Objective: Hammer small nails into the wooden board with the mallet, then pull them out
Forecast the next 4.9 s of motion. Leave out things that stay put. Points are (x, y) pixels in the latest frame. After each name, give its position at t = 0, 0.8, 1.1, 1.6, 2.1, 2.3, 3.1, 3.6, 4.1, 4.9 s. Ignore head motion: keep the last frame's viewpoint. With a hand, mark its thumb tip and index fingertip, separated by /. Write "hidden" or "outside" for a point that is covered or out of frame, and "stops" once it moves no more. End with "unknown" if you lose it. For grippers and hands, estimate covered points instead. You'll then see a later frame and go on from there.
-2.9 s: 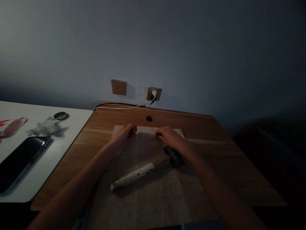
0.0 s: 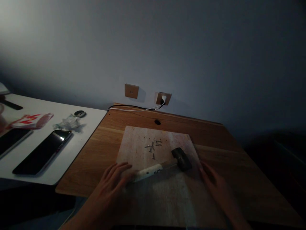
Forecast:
wooden board: (159, 174) (117, 163) (116, 164) (110, 163) (110, 163) (113, 164) (174, 187) (173, 174) stops
rubber mallet with white handle: (160, 167) (160, 167) (160, 167) (160, 167) (160, 167) (160, 167) (160, 167) (177, 179) (206, 204) (234, 201)
left hand: (130, 197)/(136, 178) (67, 185)/(74, 180) (67, 170)/(66, 164) (114, 178)/(114, 184) (116, 181)/(125, 174) (120, 183)/(129, 176) outside/(204, 221) (157, 189)/(162, 182) (170, 181)/(173, 184) (174, 147)/(177, 148)
right hand: (201, 168)/(198, 164) (157, 167)/(155, 156) (162, 164)/(158, 169) (150, 175)/(145, 168) (148, 176)/(144, 166) (149, 175)/(146, 167) (218, 199)/(213, 194) (192, 200)/(186, 194) (204, 193)/(197, 193) (224, 187)/(215, 176)

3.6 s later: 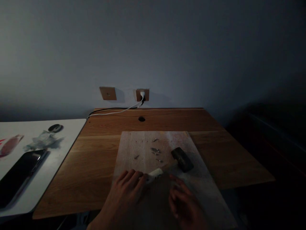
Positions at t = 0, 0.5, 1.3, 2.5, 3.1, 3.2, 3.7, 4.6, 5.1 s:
rubber mallet with white handle: (161, 171) (189, 186) (214, 175) (202, 158) (203, 165) (205, 165) (202, 160) (198, 157) (196, 158)
left hand: (143, 185)/(147, 177) (151, 175)/(155, 177) (158, 141)/(162, 141) (172, 135)/(177, 136) (175, 136)/(176, 133) (175, 136)/(176, 134) (174, 135)/(176, 134) (176, 136)/(175, 133) (176, 139)/(176, 130)
right hand: (174, 187)/(171, 182) (187, 177)/(182, 178) (205, 167)/(198, 158) (196, 157)/(192, 143) (189, 150)/(190, 152) (189, 148)/(191, 152) (191, 142)/(188, 142) (186, 140)/(186, 143) (183, 140)/(184, 143)

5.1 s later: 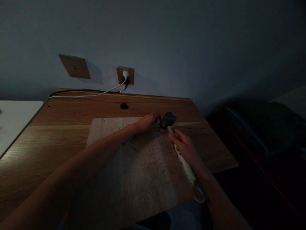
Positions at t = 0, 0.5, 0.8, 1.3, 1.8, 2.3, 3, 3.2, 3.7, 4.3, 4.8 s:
rubber mallet with white handle: (179, 153) (182, 153) (181, 157) (179, 160) (178, 161) (178, 160) (178, 160) (178, 160) (178, 160) (179, 162) (177, 158)
left hand: (161, 131)/(161, 122) (159, 129)/(161, 126) (160, 130)/(162, 120) (135, 140)/(135, 138) (150, 127)/(152, 127) (152, 127)/(153, 125) (155, 130)/(159, 133) (150, 124)/(154, 124) (149, 127)/(153, 127) (151, 127)/(153, 125) (153, 127)/(153, 124)
right hand: (168, 134)/(169, 136) (171, 133)/(171, 136) (170, 136)/(170, 138) (169, 139)/(170, 143) (170, 139)/(170, 143) (170, 139)/(170, 143) (170, 139)/(170, 144) (170, 139)/(170, 142) (170, 139)/(170, 143) (170, 140)/(170, 143) (167, 136)/(168, 141)

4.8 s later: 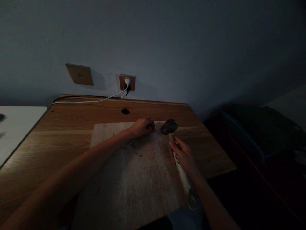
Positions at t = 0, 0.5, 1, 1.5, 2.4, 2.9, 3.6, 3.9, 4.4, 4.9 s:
rubber mallet with white handle: (178, 161) (172, 158) (174, 164) (173, 170) (174, 171) (174, 171) (174, 170) (174, 170) (174, 170) (169, 163)
left hand: (153, 131)/(153, 129) (152, 131)/(155, 131) (140, 139)/(142, 135) (142, 133)/(147, 134) (142, 131)/(145, 132) (144, 131)/(146, 133) (141, 130)/(145, 131) (142, 131)/(146, 131) (145, 131)/(148, 128) (145, 132)/(148, 132)
right hand: (168, 140)/(169, 144) (163, 138)/(164, 143) (164, 144)/(166, 151) (165, 150)/(167, 157) (166, 149)/(166, 157) (166, 149)/(166, 157) (166, 149)/(166, 156) (166, 150)/(166, 157) (165, 150)/(166, 157) (160, 141)/(160, 145)

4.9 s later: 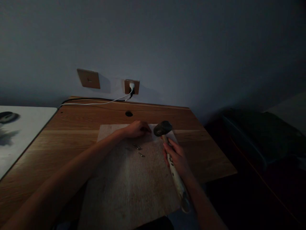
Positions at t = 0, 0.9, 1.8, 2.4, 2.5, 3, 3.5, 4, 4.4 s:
rubber mallet with white handle: (171, 163) (167, 162) (168, 171) (168, 171) (168, 171) (168, 172) (168, 172) (169, 171) (164, 160)
left hand: (147, 133)/(150, 134) (139, 134)/(142, 132) (140, 145)/(142, 144) (141, 131)/(143, 131) (141, 131)/(143, 132) (138, 132)/(141, 133) (143, 133)/(144, 134) stops
right hand: (162, 143)/(162, 147) (157, 141)/(159, 148) (160, 151)/(160, 156) (161, 151)/(161, 157) (161, 151)/(161, 157) (161, 151)/(160, 157) (161, 151)/(160, 156) (160, 148)/(158, 152) (154, 140)/(156, 146)

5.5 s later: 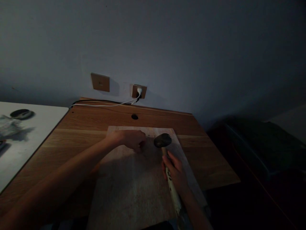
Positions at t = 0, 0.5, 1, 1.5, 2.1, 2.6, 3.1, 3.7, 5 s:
rubber mallet with white handle: (169, 175) (171, 175) (171, 175) (171, 175) (166, 166) (164, 165) (163, 163) (158, 164) (170, 176)
small metal nail: hidden hidden hidden (138, 152) (138, 152) (138, 152) (138, 152) hidden (138, 134)
left hand: (137, 151)/(138, 149) (136, 134)/(140, 137) (136, 135)/(139, 137) (143, 137)/(144, 136) (142, 136)/(142, 135) (142, 137)/(142, 136) (142, 137)/(143, 136) (132, 146)/(132, 142) (136, 136)/(136, 135)
right hand: (162, 154)/(162, 160) (166, 154)/(164, 161) (166, 154)/(165, 162) (166, 154)/(163, 159) (159, 146)/(155, 145) (156, 145)/(153, 145) (155, 144)/(154, 147) (148, 144)/(149, 150) (164, 154)/(162, 157)

